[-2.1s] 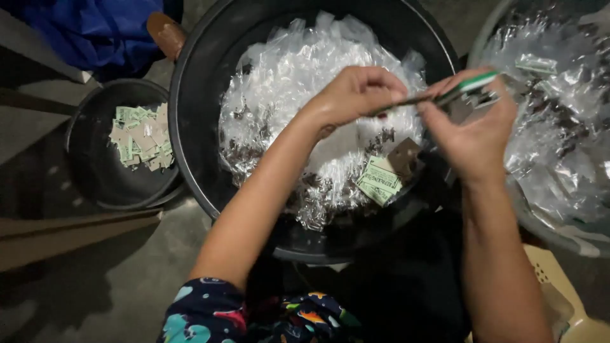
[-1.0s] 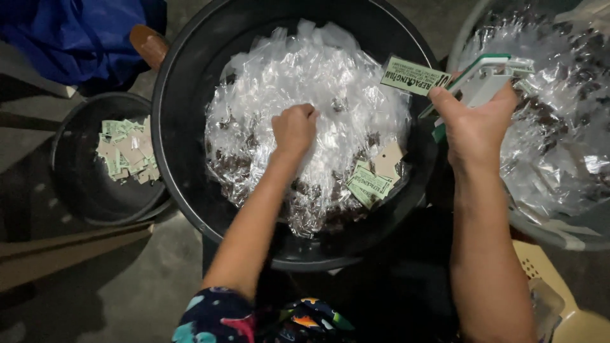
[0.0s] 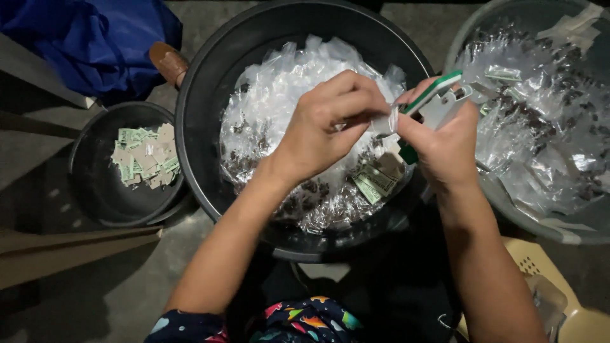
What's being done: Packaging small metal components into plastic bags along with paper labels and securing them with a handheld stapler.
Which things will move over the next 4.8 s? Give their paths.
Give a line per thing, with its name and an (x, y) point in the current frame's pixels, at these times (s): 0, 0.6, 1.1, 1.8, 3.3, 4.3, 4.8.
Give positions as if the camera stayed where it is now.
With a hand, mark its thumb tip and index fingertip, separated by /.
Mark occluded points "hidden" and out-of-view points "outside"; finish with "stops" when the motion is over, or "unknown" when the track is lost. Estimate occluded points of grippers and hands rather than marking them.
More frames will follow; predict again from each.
green and white stapler: (436, 103) (445, 93) (433, 81) (455, 88) (425, 93) (443, 80) (468, 81)
green printed paper label: (379, 116) (364, 124) (364, 92) (399, 87) (373, 101) (379, 91) (372, 106)
small clear bag of dark parts: (367, 143) (364, 152) (358, 126) (373, 118) (369, 128) hidden hidden
small clear bag of dark parts: hidden hidden hidden hidden (300, 120) (358, 129) (362, 138)
left hand: (372, 116)/(389, 111) (365, 134)/(363, 127) (362, 102)/(355, 92) (294, 141)/(286, 156) (302, 87)/(301, 85) (365, 94)/(378, 91) (359, 110)/(356, 107)
right hand: (387, 115)/(409, 99) (434, 70)/(431, 71) (396, 83)/(401, 74) (416, 94)/(442, 81) (393, 101)/(409, 90) (391, 92)/(405, 87) (445, 58)/(454, 48)

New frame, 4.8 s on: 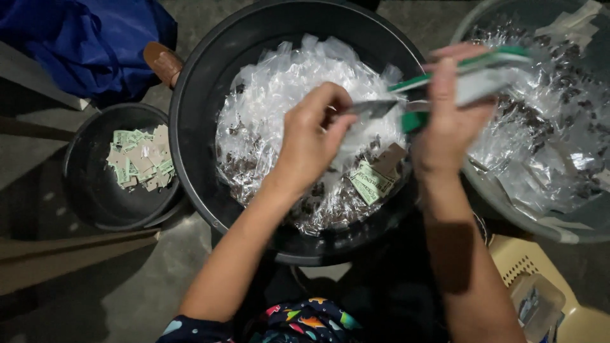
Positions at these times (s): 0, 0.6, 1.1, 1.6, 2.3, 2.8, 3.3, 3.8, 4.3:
green and white stapler: (464, 84) (433, 83) (476, 80) (512, 82) (449, 91) (412, 78) (421, 97) (440, 73) (402, 71)
green printed paper label: (368, 109) (378, 100) (423, 63) (452, 62) (388, 98) (351, 69) (365, 102) (351, 106) (350, 119)
small clear bag of dark parts: (357, 141) (374, 134) (398, 98) (410, 92) (377, 123) hidden hidden hidden hidden
small clear bag of dark parts: hidden hidden hidden hidden (312, 110) (362, 97) (349, 136) (347, 141) (350, 149)
left hand: (354, 113)/(351, 110) (374, 113)/(378, 113) (401, 70)/(413, 53) (344, 113)/(320, 126) (318, 78)/(311, 88) (378, 105)/(351, 100) (348, 107)/(372, 99) (354, 115)/(352, 103) (355, 124)/(351, 118)
right hand: (440, 61)/(451, 50) (402, 68)/(408, 68) (430, 84)/(449, 72) (471, 74)/(511, 75) (405, 107)/(422, 94) (370, 88)/(389, 75) (372, 108)/(396, 88) (420, 52)/(405, 64) (385, 51)/(397, 84)

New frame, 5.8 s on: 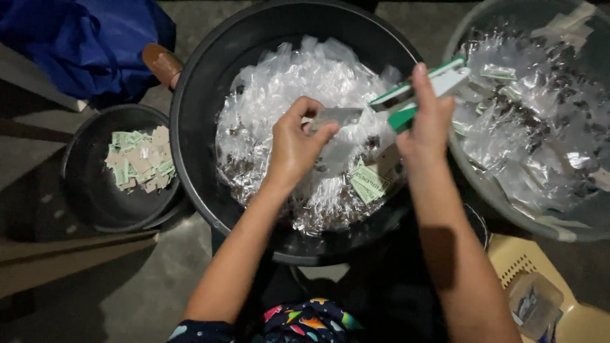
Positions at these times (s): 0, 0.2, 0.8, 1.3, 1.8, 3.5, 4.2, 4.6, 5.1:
green and white stapler: (427, 89) (397, 83) (412, 87) (397, 114) (376, 118) hidden (541, 142) (468, 140) (436, 102)
green printed paper label: (335, 117) (348, 121) (347, 128) (350, 111) (337, 114) hidden hidden hidden hidden
green printed paper label: hidden hidden hidden hidden hidden (378, 178) (380, 184) (379, 176) (387, 104)
small clear bag of dark parts: (335, 149) (350, 154) (343, 156) (343, 147) (338, 149) hidden hidden hidden hidden
left hand: (336, 125)/(327, 118) (352, 132)/(344, 121) (346, 139)/(337, 124) (356, 134)/(321, 96) (325, 134)/(322, 120) (338, 182)/(342, 176) (363, 173)/(370, 171) (376, 191)/(374, 169) (320, 111)/(321, 116)
right hand: (420, 68)/(420, 77) (392, 67)/(384, 85) (383, 79)/(393, 89) (364, 126)/(381, 115) (356, 127)/(370, 116) outside (506, 141)/(532, 134) (432, 150)/(443, 138) (401, 111)/(426, 93)

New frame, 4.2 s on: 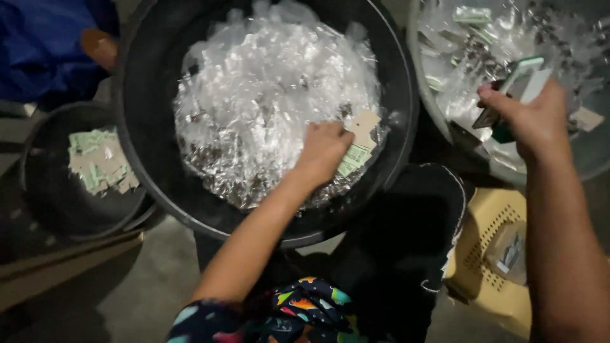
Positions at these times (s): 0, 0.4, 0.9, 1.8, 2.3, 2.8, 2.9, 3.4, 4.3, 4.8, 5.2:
green and white stapler: (515, 93) (437, 101) (398, 63) (366, 89) (391, 72) (393, 77) (410, 64) (364, 53) (442, 48) (442, 46) (437, 50)
green printed paper label: (355, 157) (351, 149) (347, 71) (321, 108) (315, 81) (325, 90) (306, 90) (317, 113) (379, 47) (377, 50) (375, 55)
small clear bag of dark parts: hidden hidden (269, 123) (295, 137) (316, 113) (315, 141) (308, 134) (325, 151) (356, 93) stops
left hand: (337, 148)/(343, 145) (349, 165)/(346, 142) (276, 88)/(280, 92) (295, 83)/(284, 81) (320, 91)/(285, 35) (313, 106)/(321, 94) (305, 103)/(310, 94) (330, 119)/(320, 110) (293, 95)/(290, 108) (278, 115)/(275, 121) (294, 124)/(300, 136)
right hand: (479, 96)/(506, 85) (401, 117)/(412, 101) (362, 77)/(387, 54) (338, 111)/(356, 89) (341, 82)/(369, 64) (359, 76)/(375, 67) (405, 44)/(408, 43) (356, 21)/(364, 64) (398, 49)/(424, 38) (398, 55)/(417, 45) (397, 57)/(414, 50)

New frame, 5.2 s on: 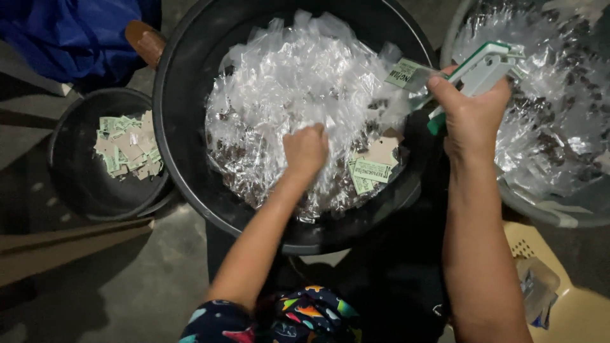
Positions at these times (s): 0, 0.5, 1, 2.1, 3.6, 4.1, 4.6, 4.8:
green and white stapler: (474, 76) (396, 98) (430, 75) (400, 86) (404, 99) (395, 84) (416, 90) (412, 93)
green printed paper label: (412, 75) (352, 114) (353, 94) (361, 134) (339, 102) (337, 78) (327, 102) (328, 99)
small clear bag of dark parts: hidden (330, 142) (343, 128) (344, 161) (333, 132) hidden hidden hidden
small clear bag of dark parts: hidden hidden hidden hidden (283, 87) (316, 120) (328, 143) (329, 140)
left hand: (319, 132)/(324, 145) (334, 103)/(326, 104) (352, 100)/(343, 69) (363, 141)/(362, 133) (278, 65)/(273, 77) (335, 95)/(308, 78) (345, 103)/(329, 28) (333, 109)/(346, 70)
right hand: (433, 79)/(451, 74) (366, 116)/(387, 94) (375, 86)/(390, 77) (387, 71)/(391, 85) (362, 112)/(378, 95) (351, 89)/(369, 74) (361, 98)/(388, 84) (351, 104)/(381, 90)

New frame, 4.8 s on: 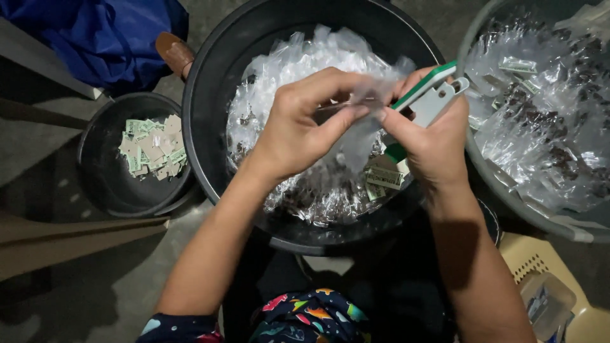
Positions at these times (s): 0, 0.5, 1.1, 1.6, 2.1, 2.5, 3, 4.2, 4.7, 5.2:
green and white stapler: (429, 99) (417, 102) (409, 73) (407, 78) (400, 91) (406, 90) (435, 101) (406, 125) (409, 122) (409, 129)
green printed paper label: (351, 103) (357, 106) (354, 127) (362, 125) (361, 137) (371, 139) (349, 111) (358, 125) (372, 128) (362, 126)
small clear bag of dark parts: (351, 141) (348, 144) (358, 154) (367, 152) (368, 163) (374, 163) (345, 148) (344, 151) (368, 157) (358, 152)
left hand: (356, 112)/(371, 76) (355, 115)/(358, 105) (365, 129)/(360, 121) (368, 131)/(362, 124) (371, 146)/(364, 126) (388, 146)/(372, 146) (350, 119)/(340, 114) (361, 107)/(320, 25) (362, 144)/(355, 142) (377, 149)/(345, 56)
right hand: (372, 108)/(400, 96) (368, 108)/(392, 99) (398, 47)/(406, 86) (398, 54)/(400, 84) (388, 71)/(396, 101) (394, 70)/(404, 101) (403, 96)/(412, 95) (378, 132)/(393, 122) (375, 130)/(395, 124) (379, 129)/(391, 127)

